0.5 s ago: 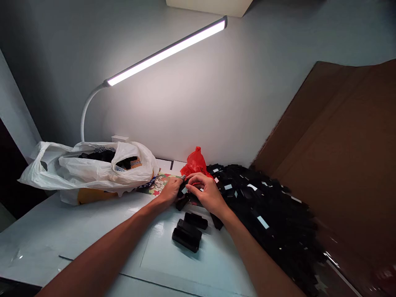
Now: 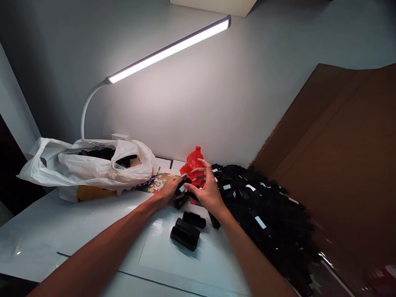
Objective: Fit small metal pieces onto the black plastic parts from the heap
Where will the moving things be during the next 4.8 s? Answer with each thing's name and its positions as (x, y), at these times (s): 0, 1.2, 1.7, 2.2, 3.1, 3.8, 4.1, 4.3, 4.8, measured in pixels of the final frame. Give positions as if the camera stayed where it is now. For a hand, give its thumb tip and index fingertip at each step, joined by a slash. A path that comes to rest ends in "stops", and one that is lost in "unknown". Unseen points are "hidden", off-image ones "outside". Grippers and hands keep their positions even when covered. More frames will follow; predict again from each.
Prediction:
black plastic part with white label: (182, 186) (165, 173) (168, 179) (166, 178) (172, 177) (184, 179) (190, 187) stops
left hand: (187, 176)/(181, 187) (163, 168)/(170, 172) (162, 170)/(166, 183) (161, 170)/(168, 177) (169, 169)/(176, 177) (189, 177)/(182, 182) (195, 188)/(192, 189) (194, 189)/(192, 190) (191, 191)/(195, 191)
right hand: (182, 181)/(195, 160) (198, 162)/(196, 165) (200, 174)/(202, 174) (201, 172)/(200, 174) (192, 196)/(194, 191) (201, 182)/(203, 183) stops

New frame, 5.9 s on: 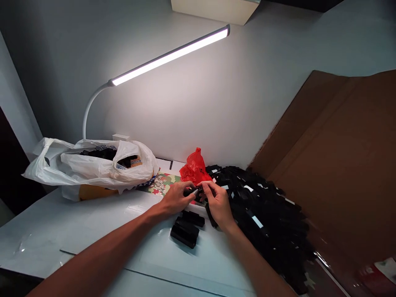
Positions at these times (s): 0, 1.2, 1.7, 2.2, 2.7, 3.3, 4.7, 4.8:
black plastic part with white label: (192, 191) (195, 190) (195, 190) (193, 190) (192, 191) (198, 194) (189, 186) (188, 183)
left hand: (197, 193)/(197, 194) (201, 191)/(201, 195) (203, 189)/(200, 195) (203, 190)/(203, 197) (201, 190)/(197, 199) (208, 192)/(195, 203) (199, 190)/(198, 188) (197, 188)/(196, 185)
right hand: (202, 182)/(197, 188) (204, 182)/(197, 185) (202, 182)/(196, 188) (201, 184)/(192, 187) (198, 185)/(191, 187) (207, 180)/(207, 201) (207, 185)/(208, 198) (205, 186)/(206, 198)

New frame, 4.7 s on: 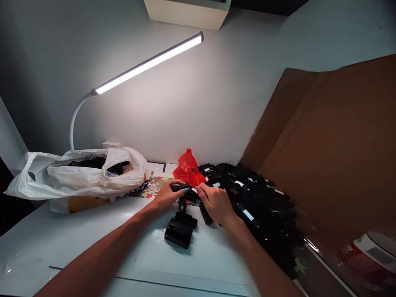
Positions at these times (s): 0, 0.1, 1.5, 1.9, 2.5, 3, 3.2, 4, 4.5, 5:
black plastic part with white label: (181, 188) (179, 186) (185, 200) (180, 190) (176, 186) (176, 183) (178, 185) (181, 189) stops
left hand: (190, 191)/(190, 189) (188, 189)/(187, 187) (184, 206)/(186, 200) (180, 195)/(182, 189) (180, 187)/(181, 193) (180, 182)/(182, 189) (182, 185)/(184, 190) (182, 191)/(185, 194) (184, 191)/(186, 196) (187, 185)/(178, 195)

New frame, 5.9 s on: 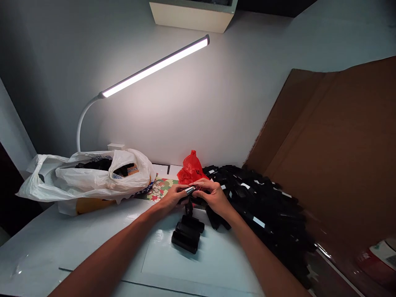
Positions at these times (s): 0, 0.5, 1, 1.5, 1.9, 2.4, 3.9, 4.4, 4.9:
left hand: (194, 189)/(192, 197) (193, 188)/(191, 197) (194, 188)/(192, 196) (193, 189)/(191, 196) (193, 188)/(187, 200) (196, 194)/(180, 202) (183, 183)/(182, 194) (180, 184)/(181, 181) (191, 205)/(190, 195)
right hand: (191, 192)/(189, 186) (191, 192)/(189, 187) (191, 192)/(189, 186) (191, 192)/(188, 186) (192, 188)/(188, 185) (195, 184)/(201, 202) (190, 186)/(191, 182) (234, 166)/(223, 170) (196, 185)/(197, 192)

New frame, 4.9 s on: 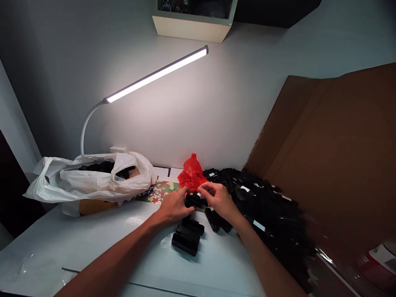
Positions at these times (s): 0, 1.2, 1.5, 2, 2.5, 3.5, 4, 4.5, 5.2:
black plastic part with white label: (188, 204) (177, 190) (171, 191) (160, 189) (161, 192) (171, 193) (174, 191) (165, 196) (178, 200)
left hand: (192, 207)/(191, 197) (184, 194)/(186, 191) (183, 196)/(185, 193) (181, 188)/(177, 185) (178, 182)/(175, 188) (180, 180)/(178, 187) (178, 179)/(178, 191) (176, 181)/(177, 195) (190, 189)/(186, 198)
right hand: (196, 188)/(197, 194) (203, 177)/(198, 175) (195, 180)/(197, 178) (198, 178)/(200, 177) (198, 173)/(197, 175) unknown

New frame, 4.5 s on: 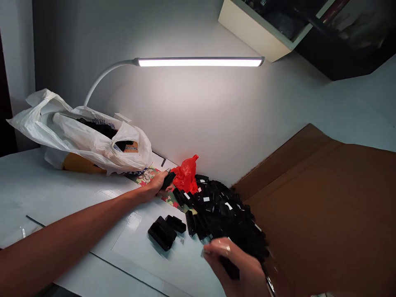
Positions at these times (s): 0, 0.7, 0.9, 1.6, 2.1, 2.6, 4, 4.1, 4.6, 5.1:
black plastic part with white label: (168, 181) (175, 191) (174, 190) (173, 190) (172, 190) (173, 191) (171, 188) (170, 188) (169, 188) (168, 184)
small metal piece: (182, 241) (182, 241) (182, 241) (182, 241) (182, 241) (182, 241) (182, 241) (182, 241) (179, 239) (180, 196)
left hand: (171, 171)/(168, 185) (184, 184)/(176, 191) (183, 182)/(176, 190) (181, 182)/(176, 189) (183, 181)/(175, 187) (182, 183)/(174, 188) (180, 177)/(175, 191) (177, 173)/(175, 189) (176, 176)/(173, 185) (171, 177)/(172, 186)
right hand: (207, 253)/(204, 256) (182, 186)/(182, 189) (180, 187)/(179, 190) (178, 187)/(177, 189) (179, 186)/(177, 189) (178, 187)/(177, 191) (186, 187)/(185, 195) (182, 206)/(184, 213) (182, 239)/(178, 246) (182, 200)/(178, 199)

